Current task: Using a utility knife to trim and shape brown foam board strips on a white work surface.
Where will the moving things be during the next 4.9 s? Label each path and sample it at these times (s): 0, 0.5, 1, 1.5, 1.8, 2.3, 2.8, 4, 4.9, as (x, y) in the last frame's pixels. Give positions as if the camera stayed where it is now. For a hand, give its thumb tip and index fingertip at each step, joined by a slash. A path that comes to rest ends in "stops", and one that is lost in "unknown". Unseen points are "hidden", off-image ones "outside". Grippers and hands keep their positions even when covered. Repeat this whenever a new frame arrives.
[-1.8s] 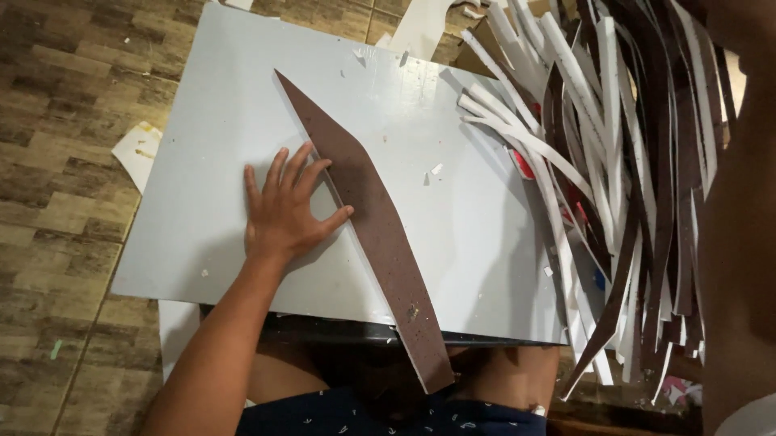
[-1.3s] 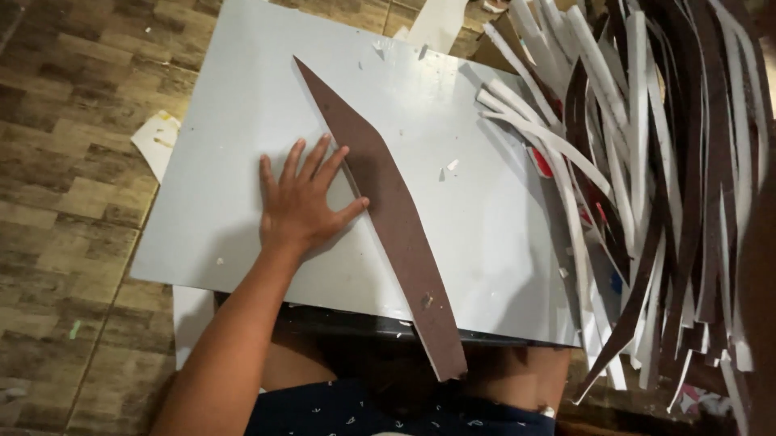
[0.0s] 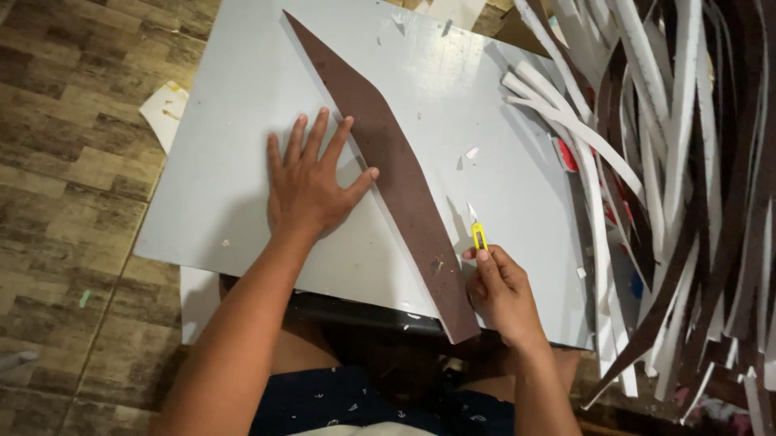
tapered brown foam board piece: (401, 179) (391, 185) (387, 190) (384, 179) (384, 176) (385, 173) (385, 173) (387, 163) (388, 162)
yellow utility knife: (479, 236) (353, 71) (319, 49) (314, 41) (314, 40) (311, 39) (310, 36) (333, 53) (376, 92)
left hand: (375, 172)/(348, 122) (373, 172)/(344, 121) (374, 170)/(343, 119) (373, 170)/(343, 118) (371, 167)/(343, 119) (369, 167)/(342, 120) (370, 169)/(341, 120) (367, 165)/(339, 115) (364, 160)/(340, 114)
right hand: (484, 253)/(461, 260) (361, 91)/(360, 78) (332, 66)/(331, 55) (328, 59)/(329, 54) (327, 55)/(329, 46) (326, 52)/(328, 47) (335, 58)/(334, 51) (356, 71)/(363, 71) (399, 119)/(400, 102)

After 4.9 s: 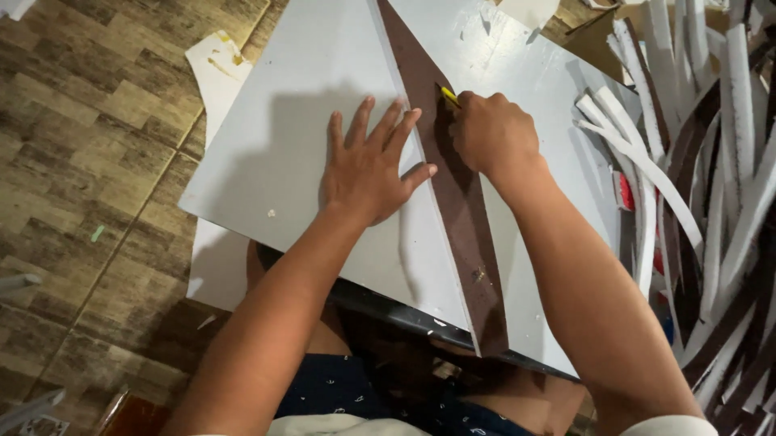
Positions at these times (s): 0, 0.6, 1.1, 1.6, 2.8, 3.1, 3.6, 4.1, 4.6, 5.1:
tapered brown foam board piece: (452, 173) (454, 177) (462, 174) (463, 173) (459, 157) (461, 159) (457, 149) (449, 155) (450, 152) (466, 165)
yellow utility knife: (450, 97) (472, 141) (487, 192) (496, 241) (506, 283) (513, 328) (537, 384) (505, 146) (509, 160) (548, 144)
thin brown and white foam strip: hidden hidden hidden hidden hidden hidden (479, 159) (471, 168) (481, 156) (514, 170)
left hand: (430, 166)/(413, 113) (435, 169)/(416, 114) (438, 168)/(416, 112) (438, 170)/(416, 111) (454, 190)/(429, 120) (451, 189)/(430, 120) (448, 186)/(425, 115) (449, 198)/(427, 129) (445, 189)/(435, 117) (444, 199)/(448, 146)
right hand: (470, 129)/(470, 112) (485, 170)/(486, 164) (499, 220)/(500, 227) (506, 269)/(504, 268) (515, 310)/(517, 308) (521, 353)/(521, 352) (544, 408)/(542, 400) (468, 170)/(488, 178) (480, 154)/(500, 168) (508, 164)/(529, 166)

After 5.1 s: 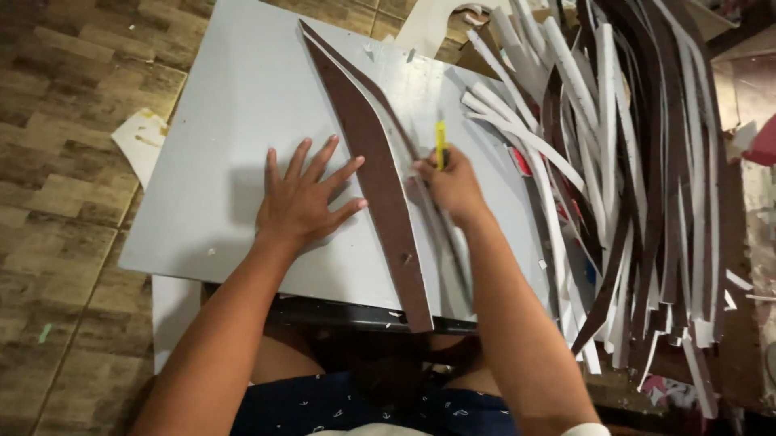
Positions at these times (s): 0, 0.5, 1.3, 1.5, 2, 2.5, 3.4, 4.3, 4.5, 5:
tapered brown foam board piece: (376, 172) (383, 181) (368, 176) (368, 177) (365, 186) (362, 185) (361, 181) (362, 174) stops
yellow utility knife: (440, 139) (586, 123) (412, 207) (401, 142) (308, 72) (309, 70) (307, 68) (320, 81) (327, 86) (342, 102)
thin brown and white foam strip: (418, 167) (564, 143) (535, 143) stops
left hand: (364, 205)/(358, 160) (362, 203)/(361, 165) (355, 198)/(349, 155) (354, 199)/(346, 157) (352, 202)/(342, 156) (353, 199)/(341, 158) (352, 195)/(339, 152) stops
right hand: (413, 164)/(431, 161) (568, 152)/(581, 150) (384, 234)/(412, 224) (403, 151)/(407, 160) (318, 86)/(318, 78) (318, 85)/(318, 77) (323, 85)/(324, 82) (342, 99)/(345, 99) (347, 103)/(352, 105) (358, 120)/(367, 122)

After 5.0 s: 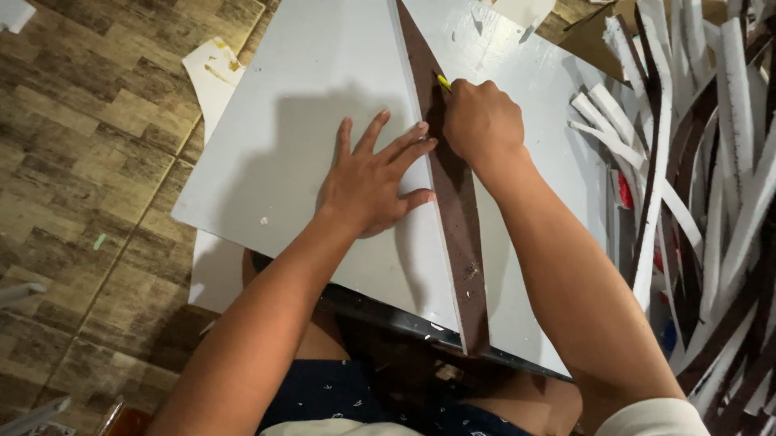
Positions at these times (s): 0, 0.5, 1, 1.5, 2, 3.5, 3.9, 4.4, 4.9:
yellow utility knife: (444, 84) (459, 114) (471, 155) (481, 203) (487, 245) (498, 342) (501, 367) (503, 134) (499, 107)
left hand: (434, 195)/(426, 139) (434, 192)/(430, 142) (438, 195)/(434, 144) (439, 196)/(434, 138) (439, 196)/(434, 139) (436, 188)/(435, 146) (434, 188)/(434, 147) (432, 203)/(438, 159) (410, 198)/(438, 145)
right hand: (457, 108)/(465, 112) (470, 135)/(472, 139) (478, 177)/(480, 180) (492, 224)/(489, 233) (494, 267)/(495, 276) (503, 369)/(504, 364) (509, 399)/(509, 394) (472, 166)/(496, 166) (459, 123)/(483, 124)

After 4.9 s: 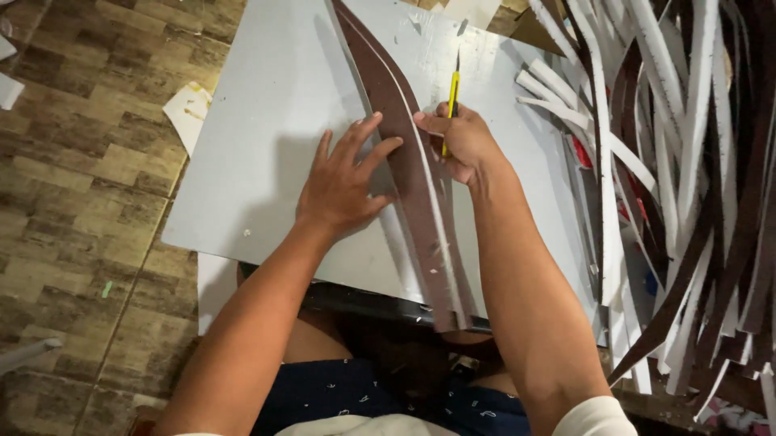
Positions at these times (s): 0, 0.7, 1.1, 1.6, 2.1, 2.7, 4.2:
tapered brown foam board piece: (406, 157) (400, 184) (413, 190) (416, 197) (413, 175) (420, 165) (411, 174)
yellow utility knife: (452, 97) (563, 56) (698, 29) (766, 38) (650, 71) (458, 218) (363, 62)
thin brown and white foam strip: (432, 145) (545, 124) (666, 100) (710, 118) (642, 148) (608, 116) (608, 116)
left hand: (385, 196)/(400, 140) (385, 170)/(404, 155) (400, 181)/(418, 173) (400, 174)/(419, 158) (392, 170)/(407, 140) (393, 174)/(401, 140) (398, 180)/(387, 139)
right hand: (418, 117)/(441, 115) (525, 92)/(533, 86) (656, 72)/(657, 78) (702, 79)/(717, 82) (628, 114)/(643, 105) (432, 253)/(457, 222) (376, 80)/(371, 77)

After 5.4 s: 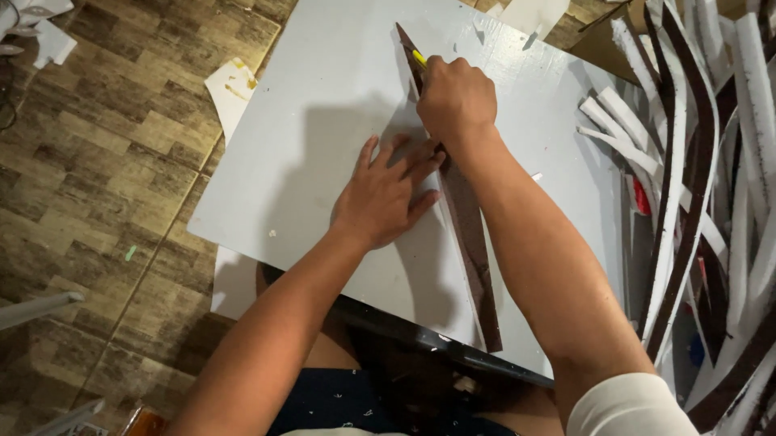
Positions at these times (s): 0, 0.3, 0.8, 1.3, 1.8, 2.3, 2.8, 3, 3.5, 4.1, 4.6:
tapered brown foam board piece: (458, 188) (458, 185) (454, 180) (454, 178) (455, 181) (456, 181) (457, 179) (458, 179) (456, 170) (463, 174) (464, 171)
yellow utility knife: (420, 58) (416, 53) (423, 63) (439, 83) (454, 111) (467, 141) (476, 179) (478, 196) (476, 181) (491, 251) (501, 314)
right hand: (440, 89)/(439, 87) (436, 84)/(437, 83) (446, 90)/(451, 88) (454, 107)/(462, 112) (466, 134)/(472, 137) (477, 163)/(484, 166) (481, 205)/(487, 210) (484, 221)/(489, 224) (482, 204)/(489, 209) (497, 273)/(502, 285) (508, 341)/(514, 343)

